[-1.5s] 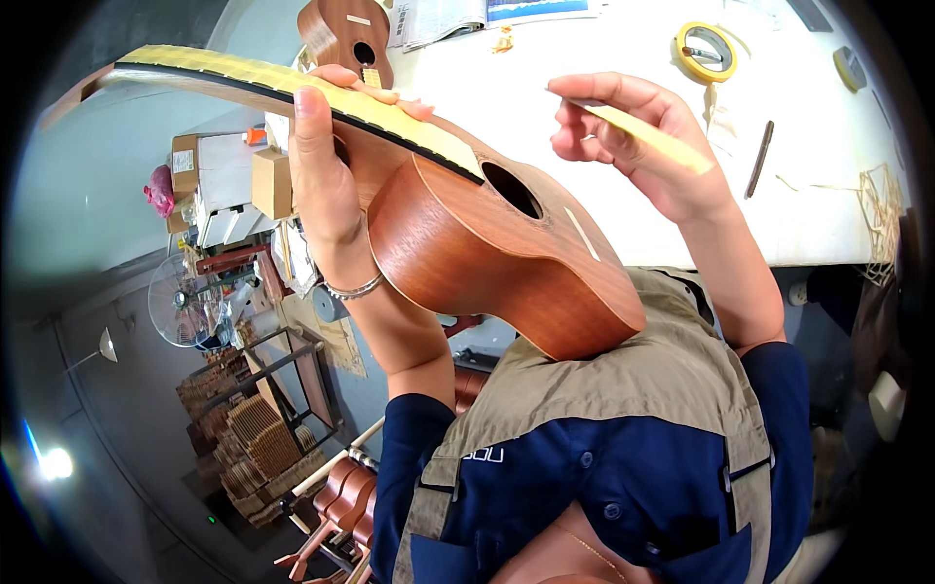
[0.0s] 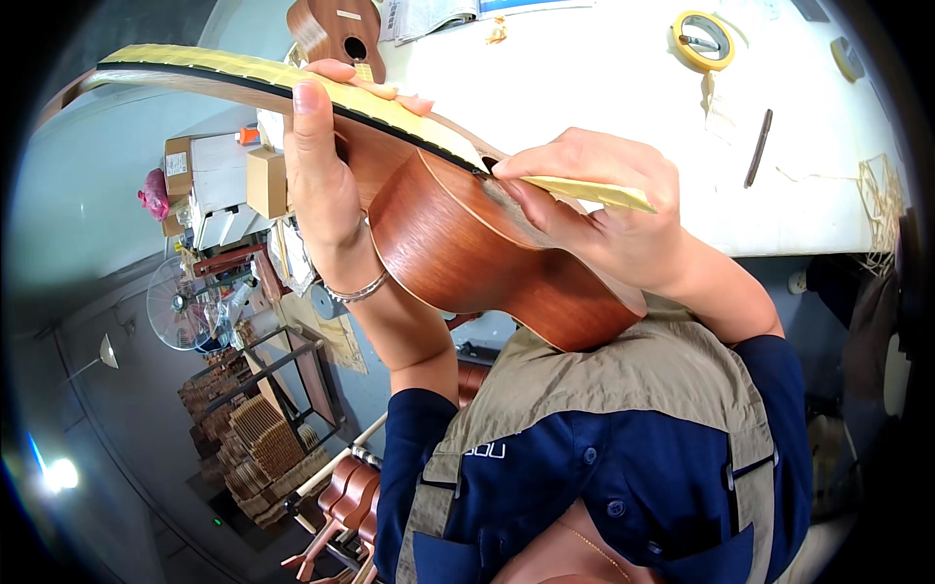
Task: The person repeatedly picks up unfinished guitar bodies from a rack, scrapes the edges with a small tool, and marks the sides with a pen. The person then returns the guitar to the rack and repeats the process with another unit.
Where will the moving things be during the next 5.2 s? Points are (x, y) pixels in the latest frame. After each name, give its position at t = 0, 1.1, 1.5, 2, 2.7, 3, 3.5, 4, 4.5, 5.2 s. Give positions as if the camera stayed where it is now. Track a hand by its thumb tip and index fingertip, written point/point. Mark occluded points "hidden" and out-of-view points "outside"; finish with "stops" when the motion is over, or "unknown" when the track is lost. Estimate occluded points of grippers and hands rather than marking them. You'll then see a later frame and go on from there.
brown wooden ukulele: (470, 237) (470, 154) (460, 190) (459, 225) (444, 305) (435, 315) (440, 266) (478, 254) (467, 251) (496, 142)
small scraper with yellow taped handle: (577, 188) (631, 104) stops
left hand: (290, 92)/(349, 70) (294, 266)/(290, 173) (311, 279)/(315, 223) (338, 291)/(346, 260) (403, 300)/(415, 279) (413, 301)/(423, 279) (397, 295)/(406, 274) (373, 291)/(374, 274) (358, 284)/(365, 276) (455, 242)/(474, 232)
right hand: (527, 188)/(518, 173) (607, 203)/(605, 164) (600, 204)/(602, 166) (588, 214)/(595, 143) (525, 308)/(482, 205) (519, 324)/(462, 239) (557, 242)/(528, 194) (570, 233)/(568, 136) (574, 224)/(565, 114) (758, 137)/(774, 121)

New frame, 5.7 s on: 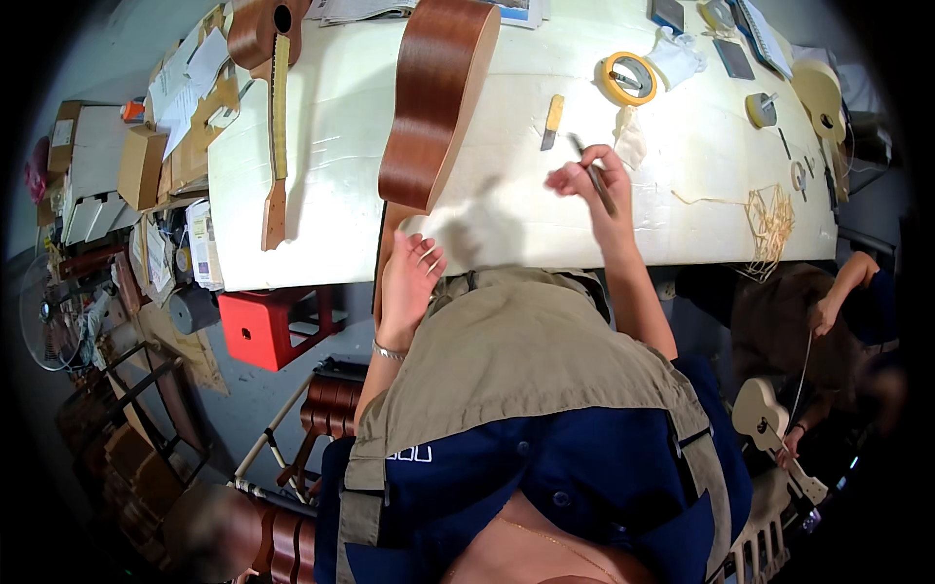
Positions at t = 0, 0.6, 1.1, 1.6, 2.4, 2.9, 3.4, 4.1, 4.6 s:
brown wooden ukulele: (434, 109) (434, 109) (452, 97) (499, 87) stops
brown marker pen: (593, 175) (574, 255) (583, 139) (598, 120) (602, 107) (603, 106) (603, 108) stops
brown pen cap: hidden (436, 266) (387, 92) (427, 96) stops
left hand: (395, 234)/(417, 235) (438, 278)/(421, 264) (438, 110)/(401, 102) (483, 112)/(439, 107) stops
right hand: (574, 167)/(576, 160) (517, 233)/(508, 263) (554, 119)/(554, 96) (572, 100)/(582, 81) (576, 83)/(577, 74) (574, 81)/(575, 73) (572, 83)/(574, 74) stops

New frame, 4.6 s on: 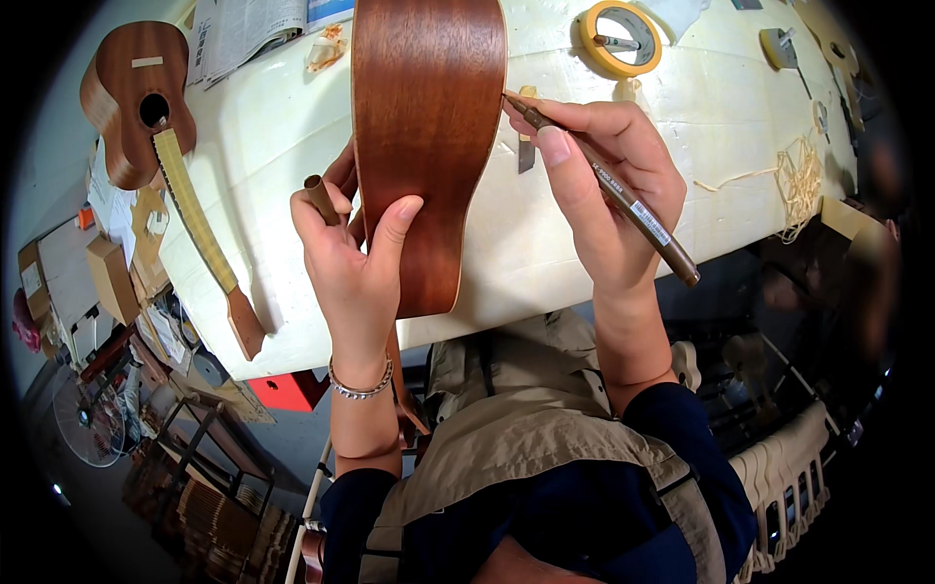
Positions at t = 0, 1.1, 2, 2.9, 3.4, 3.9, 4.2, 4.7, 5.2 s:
brown wooden ukulele: (424, 158) (420, 161) (418, 163) (416, 167) (417, 171) (415, 172) stops
brown marker pen: (608, 187) (598, 196) (590, 206) (576, 221) (573, 225) (565, 235) (559, 244) stops
right hand: (544, 137)/(544, 113) (536, 153)/(538, 124) (528, 165)/(531, 137) (520, 183)/(519, 154) (517, 189)/(517, 158) (513, 206)/(510, 175) (505, 213)/(505, 187) stops

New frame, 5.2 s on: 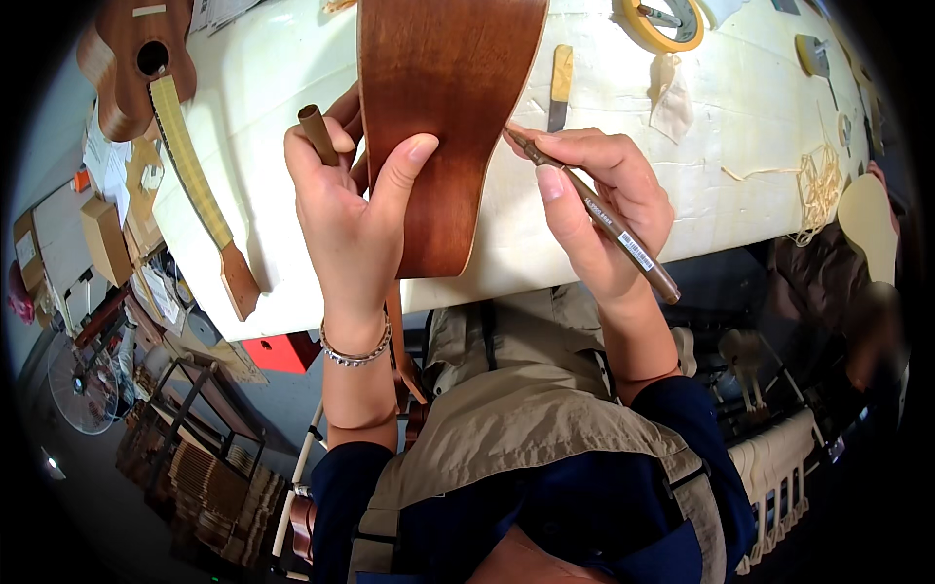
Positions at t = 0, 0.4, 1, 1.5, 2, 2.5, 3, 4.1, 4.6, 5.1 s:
brown wooden ukulele: (437, 124) (436, 126) (431, 128) (395, 136) (399, 161) (399, 161) (399, 161) (399, 291) (354, 278) (348, 289)
brown marker pen: (598, 213) (596, 215) (588, 228) (633, 220) (623, 237) (585, 293) (596, 294) (697, 190) stops
brown pen cap: (317, 134) (317, 135) (312, 135) (284, 125) (302, 324) (421, 364) (509, 365) hidden hidden hidden
left hand: (431, 136)/(353, 141) (429, 135)/(352, 140) (421, 135)/(344, 141) (370, 127)/(316, 130) (302, 338)/(310, 308) (419, 367)/(416, 354) (513, 372)/(501, 357) (288, 502)/(260, 455) (234, 408)/(213, 353) (234, 383)/(234, 340)
right hand: (541, 173)/(543, 144) (539, 176)/(541, 147) (534, 199)/(532, 170) (570, 206)/(571, 171) (554, 317)/(528, 259) (550, 389)/(501, 388) (580, 317)/(551, 348) (508, 181)/(501, 130) (586, 121)/(523, 122) (635, 179)/(514, 140)

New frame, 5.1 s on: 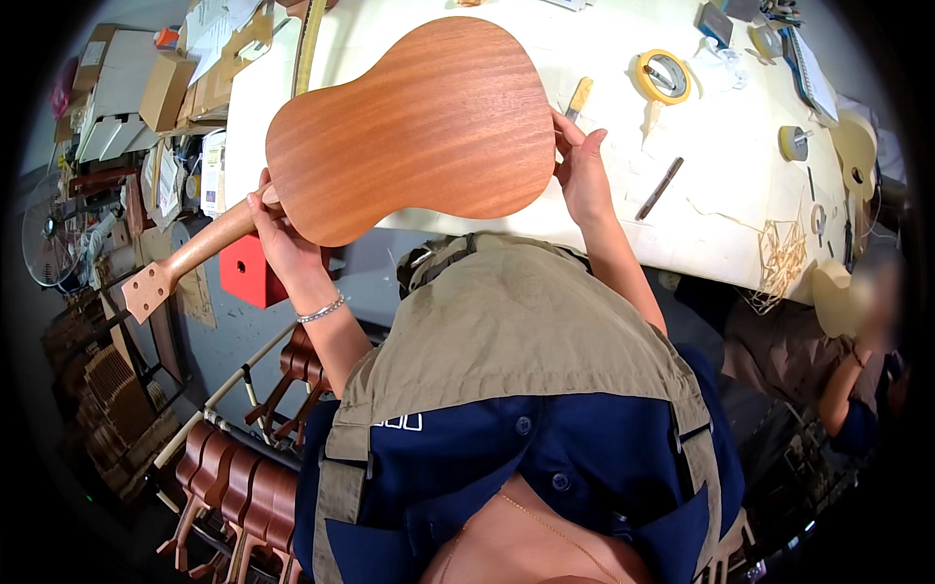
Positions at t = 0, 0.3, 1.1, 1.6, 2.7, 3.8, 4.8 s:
brown wooden ukulele: (402, 143) (404, 135) (422, 151) (457, 164) (451, 142) (239, 338) (374, 430)
left hand: (248, 199)/(266, 175) (241, 200)/(258, 171) (251, 210)/(260, 159) (317, 201)/(317, 167) (209, 206)/(241, 128) (176, 353)/(156, 343) (324, 463)/(314, 475)
right hand: (607, 126)/(540, 107) (617, 127)/(548, 101) (557, 164)/(559, 130) (558, 158)/(557, 124) (586, 148)/(571, 130) (421, 171)/(411, 209) (312, 219)/(315, 226)

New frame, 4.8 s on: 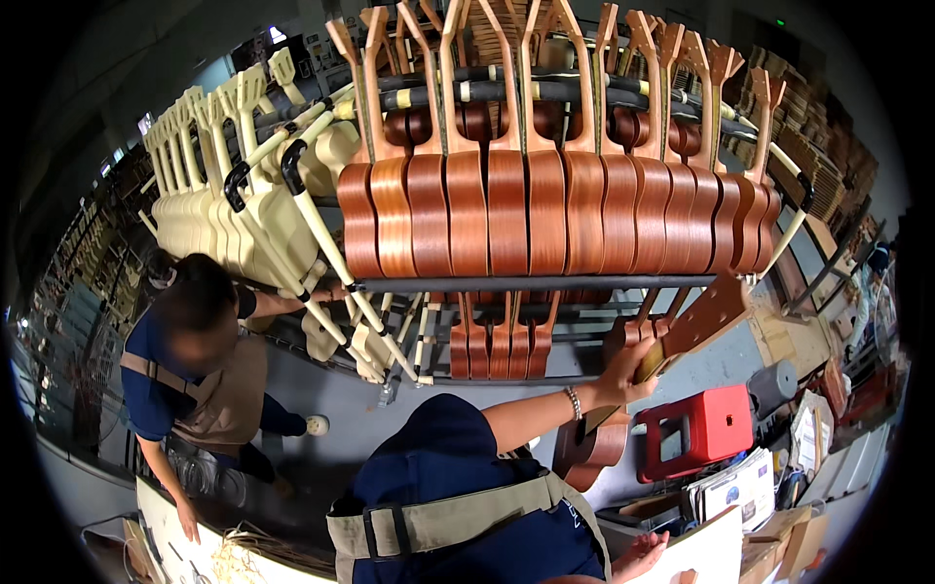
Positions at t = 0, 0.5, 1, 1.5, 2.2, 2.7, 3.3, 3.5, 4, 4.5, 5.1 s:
brown wooden ukulele: (602, 431) (591, 386) (605, 355) (611, 340) (614, 344) (614, 344) hidden hidden hidden hidden hidden
brown wooden ukulele: (541, 345) (541, 345) (541, 345) (541, 345) (544, 345) (604, 384) outside outside outside outside outside
left hand: (652, 381)/(661, 354) (599, 379)/(591, 373) (592, 349)/(587, 341) (602, 310)/(597, 306) (547, 297)/(536, 300) (615, 364)/(613, 356) (724, 430)/(705, 440) (716, 529)/(703, 541) (725, 583)/outside outside unknown
right hand: (662, 545)/(661, 530) (599, 570)/outside outside outside outside (589, 570)/outside outside outside outside outside outside

